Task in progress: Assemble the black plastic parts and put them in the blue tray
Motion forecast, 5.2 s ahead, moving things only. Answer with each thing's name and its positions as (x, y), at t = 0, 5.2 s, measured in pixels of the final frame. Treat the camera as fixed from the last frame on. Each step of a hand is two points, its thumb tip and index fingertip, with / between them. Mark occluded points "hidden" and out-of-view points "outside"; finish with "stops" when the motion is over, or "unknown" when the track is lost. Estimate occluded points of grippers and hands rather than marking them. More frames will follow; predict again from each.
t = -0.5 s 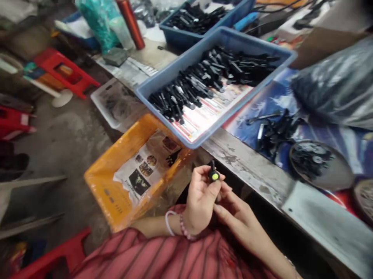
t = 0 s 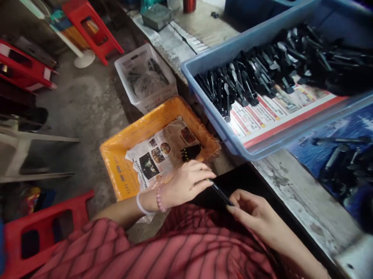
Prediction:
right hand: (226, 203)/(238, 212) (267, 232)/(263, 227)

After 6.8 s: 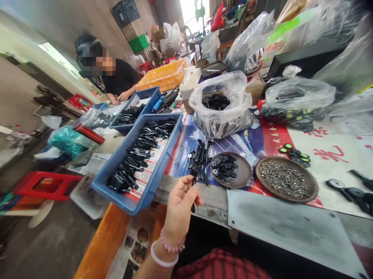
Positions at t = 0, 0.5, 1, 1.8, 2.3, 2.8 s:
long black plastic arm: (194, 194) (198, 212) (216, 211) (253, 209) (258, 212) (248, 210)
left hand: (197, 183)/(195, 179) (205, 209)/(200, 200) unknown

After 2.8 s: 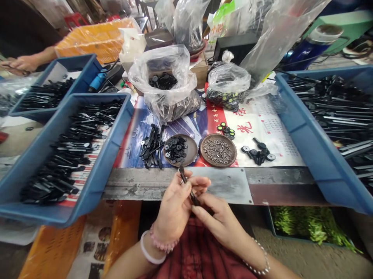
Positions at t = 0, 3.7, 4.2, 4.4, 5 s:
long black plastic arm: (189, 187) hidden hidden hidden (188, 226)
right hand: (193, 207)/(198, 215) (323, 132)/(326, 132) (341, 132)/(332, 133) (369, 127)/(359, 127) (205, 227)/(205, 220)

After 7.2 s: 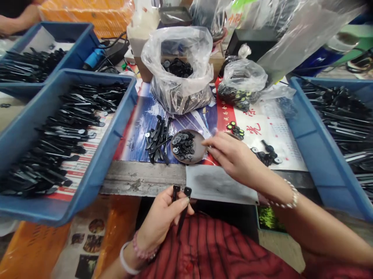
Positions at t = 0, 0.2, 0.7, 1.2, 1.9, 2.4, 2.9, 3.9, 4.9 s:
long black plastic arm: (175, 195) (182, 195) (189, 199) (196, 198) (194, 208) (191, 222) (192, 220) (205, 208) (217, 205)
long black plastic arm: (183, 212) (189, 211) (195, 213) (197, 220) (202, 207) (193, 224) (193, 222) (207, 212) (220, 207)
small black round washer: hidden (214, 180) (202, 198) (205, 199) (206, 200) (206, 195) (208, 192) (210, 201) (220, 204)
short black plastic stem with round head: hidden hidden hidden hidden hidden hidden hidden (267, 145) (231, 190)
left hand: (190, 196)/(184, 200) (196, 198)/(190, 200) (204, 204)/(196, 206) (198, 196)/(198, 201) (206, 202)/(206, 207) (211, 195)/(206, 202) (214, 192)/(211, 197) (218, 202)/(211, 210) (226, 205)/(218, 211)
right hand: (209, 148)/(200, 147) (212, 175)/(212, 177) (200, 191)/(200, 198) (205, 193)/(206, 199) (209, 194)/(206, 202) (207, 192)/(202, 192) (208, 184)/(204, 188) (272, 145)/(271, 143) (233, 179)/(231, 183)

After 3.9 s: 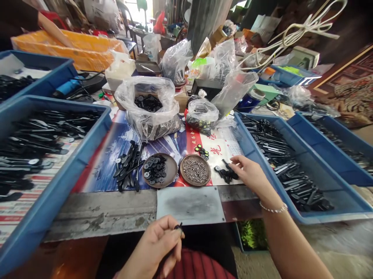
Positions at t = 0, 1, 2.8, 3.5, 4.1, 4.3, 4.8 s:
long black plastic arm: (173, 237) (185, 231) hidden hidden hidden hidden hidden
long black plastic arm: (174, 241) (187, 232) (189, 217) (183, 230) (180, 237) (177, 238) (175, 231)
small black round washer: (178, 227) (187, 229) hidden hidden hidden hidden hidden
short black plastic stem with round head: (227, 165) (196, 212) (193, 218) (187, 227) (184, 231) (182, 230) (182, 221)
left hand: (183, 227)/(179, 239) (191, 229)/(187, 238) (193, 217)/(189, 219) (188, 227)/(183, 216) (187, 233)/(183, 221) (186, 232)/(183, 218) (182, 227)/(185, 222)
right hand: (230, 165)/(230, 163) (196, 201)/(198, 205) (195, 205)/(191, 213) (190, 211)/(184, 224) (188, 213)/(184, 228) (186, 213)/(182, 226) (189, 205)/(187, 205)

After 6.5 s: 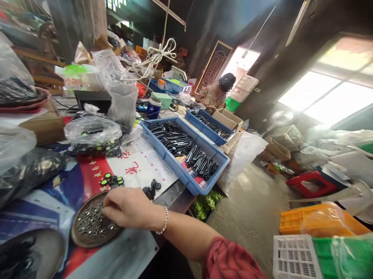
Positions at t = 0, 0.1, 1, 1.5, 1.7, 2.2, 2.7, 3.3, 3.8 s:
right hand: (100, 212)/(107, 211) (99, 212)/(107, 211) outside outside outside outside outside (107, 226)/(112, 223) (108, 182)/(109, 185)

